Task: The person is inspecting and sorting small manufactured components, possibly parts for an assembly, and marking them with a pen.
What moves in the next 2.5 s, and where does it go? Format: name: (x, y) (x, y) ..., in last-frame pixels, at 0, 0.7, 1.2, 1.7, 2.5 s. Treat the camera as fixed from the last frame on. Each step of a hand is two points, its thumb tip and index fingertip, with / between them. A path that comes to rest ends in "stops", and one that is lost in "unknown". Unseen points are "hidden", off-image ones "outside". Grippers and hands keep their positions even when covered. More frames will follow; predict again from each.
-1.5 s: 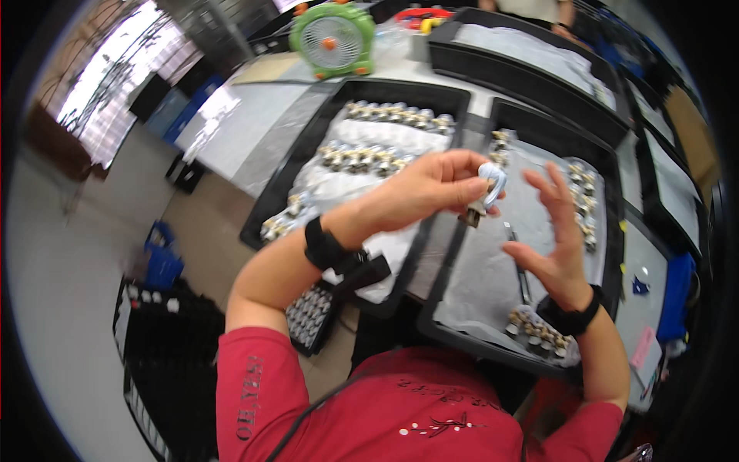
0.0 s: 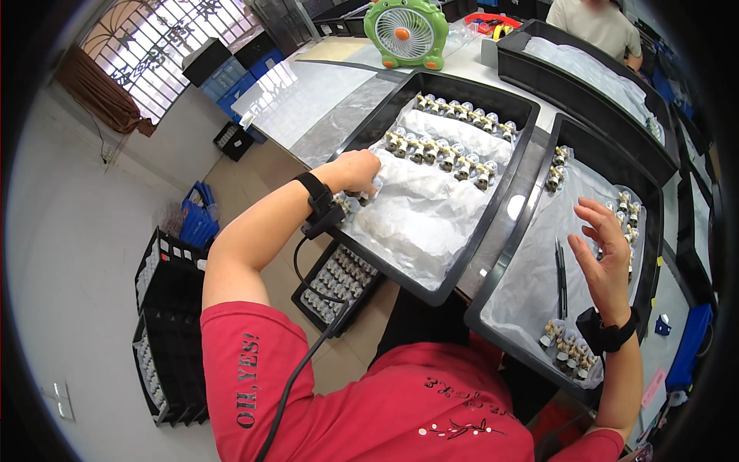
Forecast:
right hand: (577, 239)/(580, 209) (578, 236)/(577, 217) (576, 238)/(575, 221) (573, 242)/(572, 228) (570, 246)/(568, 236)

